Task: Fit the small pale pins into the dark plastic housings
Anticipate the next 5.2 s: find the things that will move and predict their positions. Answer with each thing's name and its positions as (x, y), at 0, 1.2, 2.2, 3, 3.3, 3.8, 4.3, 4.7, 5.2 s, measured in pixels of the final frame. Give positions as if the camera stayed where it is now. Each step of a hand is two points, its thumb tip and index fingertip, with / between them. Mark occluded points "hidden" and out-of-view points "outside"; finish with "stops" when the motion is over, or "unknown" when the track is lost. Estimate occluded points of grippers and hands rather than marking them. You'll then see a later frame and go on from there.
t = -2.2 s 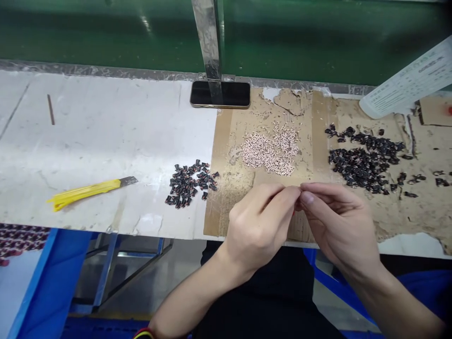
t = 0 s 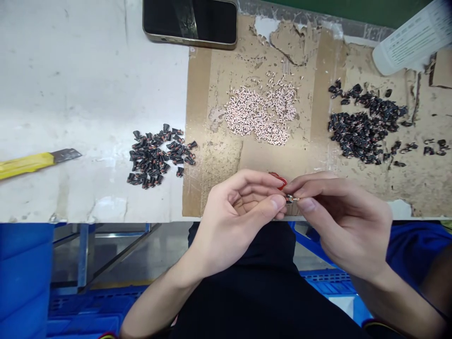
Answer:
small pale pin: hidden hidden (303, 136) hidden hidden hidden hidden hidden (287, 193)
left hand: (286, 200)/(284, 189) (194, 174)/(197, 162) (269, 172)/(276, 162) (279, 143)/(288, 135) (296, 132)/(310, 129) (297, 130)/(313, 127) (296, 125)/(288, 123) (317, 160)/(296, 164) (252, 189)/(249, 171)

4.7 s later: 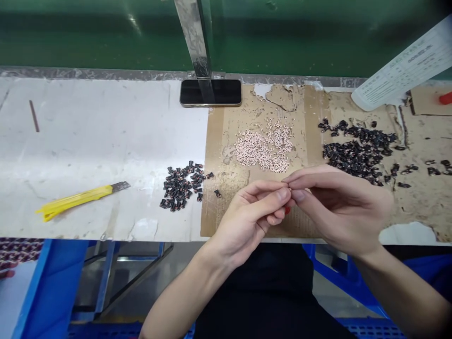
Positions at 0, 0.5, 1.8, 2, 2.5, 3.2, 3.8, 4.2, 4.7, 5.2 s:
dark plastic housing: hidden (249, 208) (281, 220) (285, 220) (301, 202) hidden hidden hidden hidden hidden
small pale pin: hidden hidden hidden hidden hidden hidden (304, 177) (303, 189) (301, 203) (299, 214)
left hand: (298, 191)/(287, 193) (258, 212)/(254, 197) (285, 220)/(280, 212) (293, 223)/(277, 215) (275, 217)/(269, 195) (212, 211)/(227, 200) (276, 195)/(284, 189) (287, 199)/(300, 195) (290, 205)/(298, 201) (264, 210)/(273, 202)
right hand: (290, 194)/(287, 188) (297, 218)/(290, 214) (285, 224)/(283, 223) (288, 225)/(287, 221) (305, 207)/(306, 201) (279, 163)/(270, 166) (299, 174)/(299, 166) (296, 195)/(300, 183) (294, 201)/(294, 198) (298, 213)/(299, 216)

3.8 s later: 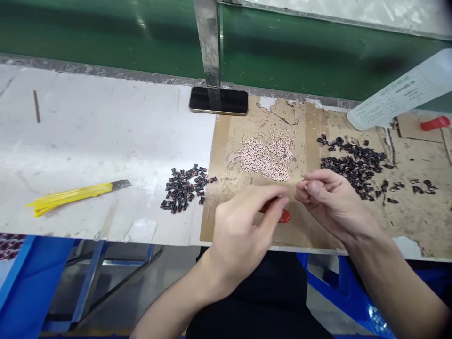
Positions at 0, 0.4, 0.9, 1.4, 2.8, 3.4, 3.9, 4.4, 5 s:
dark plastic housing: hidden hidden hidden hidden (287, 233) (289, 224) (303, 224) hidden hidden
small pale pin: (306, 187) (304, 198) (301, 211) (299, 223) (295, 235) (294, 224) hidden hidden hidden
left hand: (280, 202)/(289, 197) (290, 207)/(303, 204) (292, 213)/(300, 210) (267, 216)/(276, 209) (292, 231)/(282, 226) (292, 221)/(281, 224) (312, 219)/(288, 219) (205, 210)/(208, 205) (204, 216)/(205, 215)
right hand: (301, 184)/(301, 177) (298, 204)/(302, 192) (296, 209)/(297, 206) (297, 222)/(299, 224) (293, 234)/(294, 237) (290, 229)/(293, 218) (290, 234)/(305, 219) (343, 173)/(347, 167) (277, 168)/(269, 168)

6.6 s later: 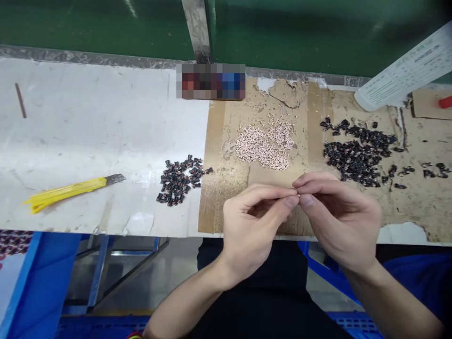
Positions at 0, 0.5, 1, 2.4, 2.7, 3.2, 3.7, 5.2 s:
dark plastic housing: hidden (252, 204) (257, 207) (285, 214) (298, 211) (298, 214) hidden hidden
small pale pin: (299, 196) (291, 210) (289, 211) (288, 215) (301, 211) (301, 216) hidden hidden
left hand: (298, 196)/(299, 197) (253, 204)/(260, 200) (254, 209)/(257, 206) (287, 211)/(282, 210) (297, 212)/(283, 211) (304, 220)/(281, 230) (210, 175)/(210, 161) (295, 193)/(302, 186)
right hand: (295, 198)/(297, 196) (297, 212)/(294, 210) (294, 215)/(291, 212) (289, 218)/(290, 216) (287, 219)/(301, 205) (290, 221)/(301, 210) (328, 177)/(323, 162) (303, 190)/(305, 181)

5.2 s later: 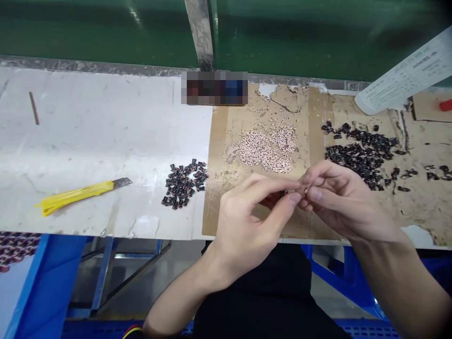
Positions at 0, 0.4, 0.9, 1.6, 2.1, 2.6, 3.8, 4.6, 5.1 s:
dark plastic housing: hidden hidden hidden (259, 202) (287, 210) (288, 212) hidden hidden hidden
small pale pin: (307, 190) (303, 201) (299, 212) (292, 213) (297, 211) (291, 212) hidden hidden hidden
left hand: (298, 197)/(304, 189) (294, 202)/(302, 204) (296, 215)/(300, 217) (256, 206)/(265, 199) (284, 217)/(282, 205) (280, 220)/(288, 217) (208, 181)/(209, 175) (207, 173)/(209, 176) (269, 189)/(283, 185)
right hand: (305, 194)/(307, 185) (297, 208)/(300, 197) (295, 213)/(297, 214) (296, 214)/(293, 212) (298, 210)/(295, 212) (289, 210)/(288, 212) (327, 165)/(330, 154) (268, 152)/(262, 154) (300, 179)/(302, 173)

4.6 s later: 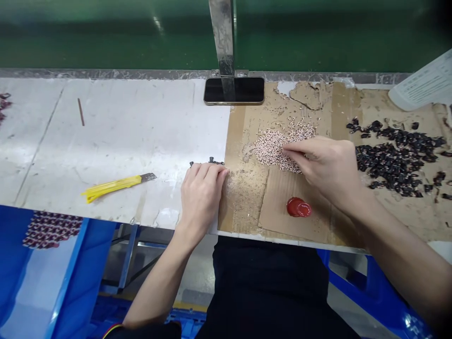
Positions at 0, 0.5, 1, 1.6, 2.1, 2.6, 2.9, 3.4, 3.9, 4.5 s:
dark plastic housing: hidden (291, 196) (309, 208) (304, 209) (298, 211) (290, 208) (285, 206) (278, 203) (279, 204) (308, 213)
small pale pin: hidden (325, 183) (318, 193) hidden hidden hidden (316, 218) (312, 216) (308, 216) (332, 216)
left hand: (225, 171)/(226, 174) (289, 189)/(304, 185) (317, 195)/(323, 198) (319, 206)/(313, 202) (304, 201)/(305, 209) (304, 211)/(308, 220) (308, 216)/(312, 225) (278, 204)/(281, 198) (278, 205)/(282, 202) (311, 220)/(304, 210)
right hand: (287, 152)/(280, 153) (324, 180)/(326, 174) (314, 195)/(326, 186) (300, 205)/(310, 201) (304, 205)/(309, 194) (306, 221)/(307, 209) (317, 223)/(326, 216) (316, 224)/(321, 221) (312, 223)/(315, 220) (330, 218)/(352, 221)

